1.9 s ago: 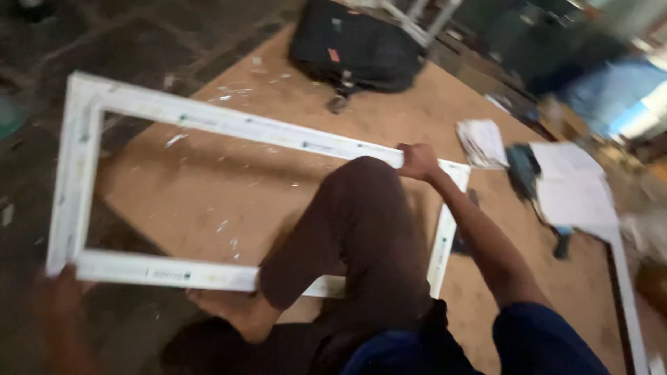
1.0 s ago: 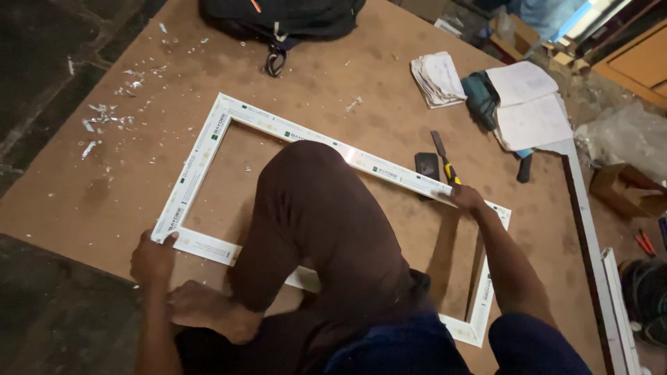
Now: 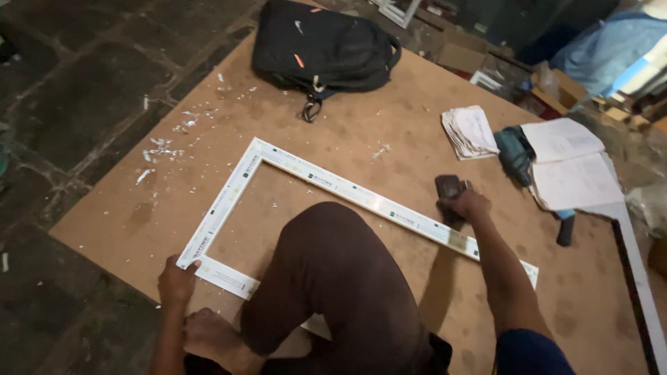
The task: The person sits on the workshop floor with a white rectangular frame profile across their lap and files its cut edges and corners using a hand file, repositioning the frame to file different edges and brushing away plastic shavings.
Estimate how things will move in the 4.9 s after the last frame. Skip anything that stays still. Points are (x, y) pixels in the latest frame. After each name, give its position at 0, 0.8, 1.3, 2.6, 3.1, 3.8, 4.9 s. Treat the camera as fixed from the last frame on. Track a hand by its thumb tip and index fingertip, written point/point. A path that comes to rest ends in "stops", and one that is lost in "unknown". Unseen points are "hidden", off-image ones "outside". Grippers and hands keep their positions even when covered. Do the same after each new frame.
white rectangular window frame: (356, 266) (346, 271) (357, 288) (352, 251) (357, 254) stops
chisel-like file with yellow and black handle: (475, 216) (475, 214) (489, 168) (421, 188) (365, 192) (365, 191) (348, 208)
black smartphone: (450, 198) (437, 158) stops
left hand: (201, 256)/(181, 251) (204, 259)/(183, 255) (207, 252)/(188, 252) (217, 286)/(184, 291) (231, 292)/(210, 285) (332, 350)/(327, 333) (337, 338)/(333, 337)
right hand: (435, 204)/(456, 198) (473, 232)/(492, 237) (468, 172)/(476, 182) (418, 202)/(430, 200) (374, 207)/(385, 197) (377, 206)/(387, 197) (360, 227)/(368, 218)

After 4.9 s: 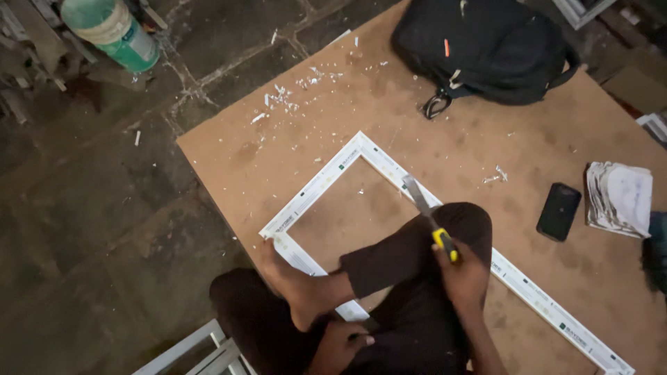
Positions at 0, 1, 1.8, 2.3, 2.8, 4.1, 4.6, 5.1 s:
white rectangular window frame: (429, 292) (429, 292) (429, 292) (429, 292) (429, 292) (431, 310) stops
chisel-like file with yellow and black handle: (435, 227) (376, 211) (375, 239) (369, 244) (367, 242) (373, 208) (371, 200) (371, 201)
left hand: (370, 338)/(366, 335) (343, 176)/(328, 152) (272, 219)/(272, 177) (299, 323)/(316, 256) (383, 193)/(405, 147) (366, 176)/(347, 151) (366, 168)/(349, 149) (366, 168)/(349, 152)
right hand: (436, 247)/(448, 241) (378, 233)/(379, 225) (374, 258)/(374, 257) (373, 264)/(372, 258) (370, 256)/(374, 246) (375, 226)/(379, 214) (370, 218)/(377, 210) (370, 215)/(375, 207)

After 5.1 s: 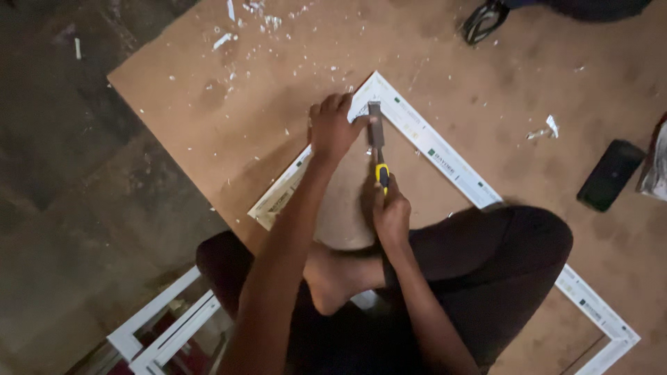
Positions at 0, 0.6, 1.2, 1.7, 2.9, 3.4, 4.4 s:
chisel-like file with yellow and black handle: (380, 161) (377, 146) (377, 146) (375, 143) (394, 166) (393, 165) (431, 173)
left hand: (375, 115)/(353, 91) (374, 110)/(352, 90) (377, 114)/(353, 89) (378, 118)/(352, 88) (376, 119)/(352, 90) (377, 119)/(353, 93) (376, 126)/(373, 127)
right hand: (378, 181)/(385, 167) (375, 172)/(379, 161) (375, 162)/(379, 152) (373, 156)/(377, 148) (396, 186)/(401, 175) (394, 183)/(402, 171) (449, 213)/(454, 176)

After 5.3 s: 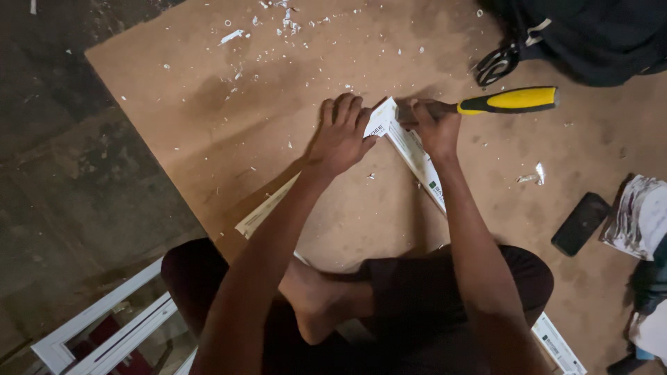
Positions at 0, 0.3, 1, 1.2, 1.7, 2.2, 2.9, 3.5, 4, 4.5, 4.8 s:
white rectangular window frame: (412, 286) (412, 285) (413, 292) (419, 289) (435, 294) (435, 293) (433, 292) (438, 295) (433, 292) stops
chisel-like file with yellow and black handle: (474, 105) (470, 100) (464, 175) (491, 246) (473, 246) (481, 245) (473, 242) (471, 238) (469, 234) stops
left hand: (374, 141)/(363, 110) (375, 140)/(364, 109) (368, 138)/(373, 114) (367, 129)/(374, 120) (371, 126)/(372, 123) (362, 69)/(357, 61) (385, 104)/(377, 99) (385, 96)/(380, 92) (375, 87)/(377, 88) (385, 87)/(384, 91) (381, 105)/(384, 92)
right hand: (412, 91)/(407, 93) (407, 88)/(403, 91) (404, 168)/(401, 171) (433, 222)/(436, 221) (422, 224)/(425, 220) (428, 223)/(428, 217) (420, 223)/(420, 218) (418, 220)/(414, 217) stops

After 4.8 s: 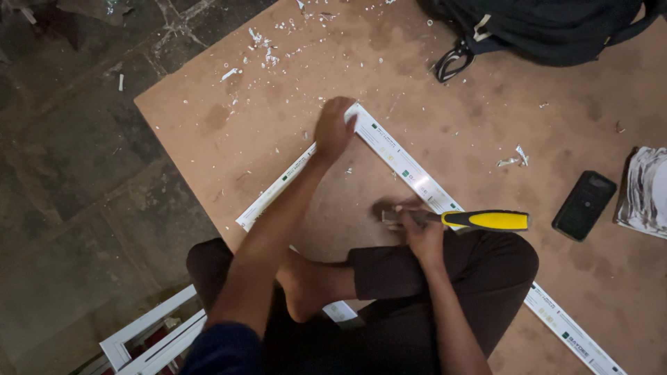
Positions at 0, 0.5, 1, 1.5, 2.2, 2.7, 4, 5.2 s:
white rectangular window frame: (419, 281) (418, 280) (419, 282) (419, 281) (409, 276) (403, 272) (403, 275) (416, 279)
chisel-like file with yellow and black handle: (454, 219) (451, 216) (448, 218) (449, 217) (453, 212) (409, 88) (402, 94) (479, 235)
left hand: (353, 110)/(354, 100) (362, 126)/(362, 120) (361, 128)/(363, 121) (362, 128)/(364, 121) (339, 117)/(338, 112) (345, 115)/(340, 117) (347, 114)/(340, 114) (353, 125)/(354, 111)
right hand: (401, 211)/(399, 209) (398, 210)/(394, 207) (396, 210)/(393, 208) (395, 209)/(392, 207) (402, 199)/(401, 195) (355, 90)/(356, 93) (352, 99)/(350, 105) (422, 219)/(428, 212)

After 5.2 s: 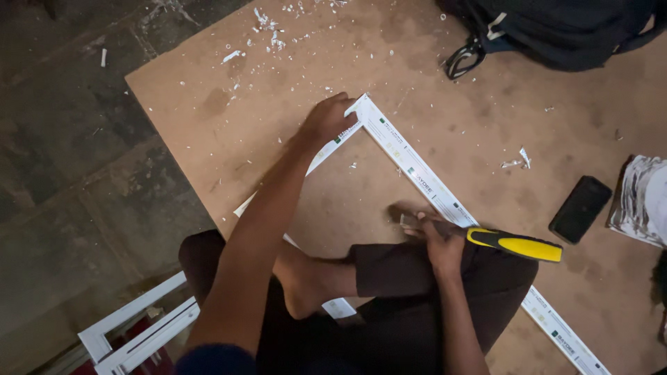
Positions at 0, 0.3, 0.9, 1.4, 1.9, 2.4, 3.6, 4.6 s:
chisel-like file with yellow and black handle: (479, 235) (476, 234) (474, 232) (472, 235) (469, 238) (430, 217) (388, 181) (385, 172)
left hand: (358, 118)/(359, 103) (364, 122)/(360, 100) (359, 113)/(357, 100) (353, 97)/(355, 92) (358, 88)/(361, 87) (378, 172)/(385, 177) (353, 100)/(352, 100) (341, 126)/(340, 119)
right hand: (423, 217)/(429, 210) (420, 215)/(422, 208) (417, 215)/(425, 206) (417, 218)/(420, 216) (413, 220)/(414, 219) (398, 184)/(387, 176) (390, 203)/(399, 186) (385, 187)/(396, 174)

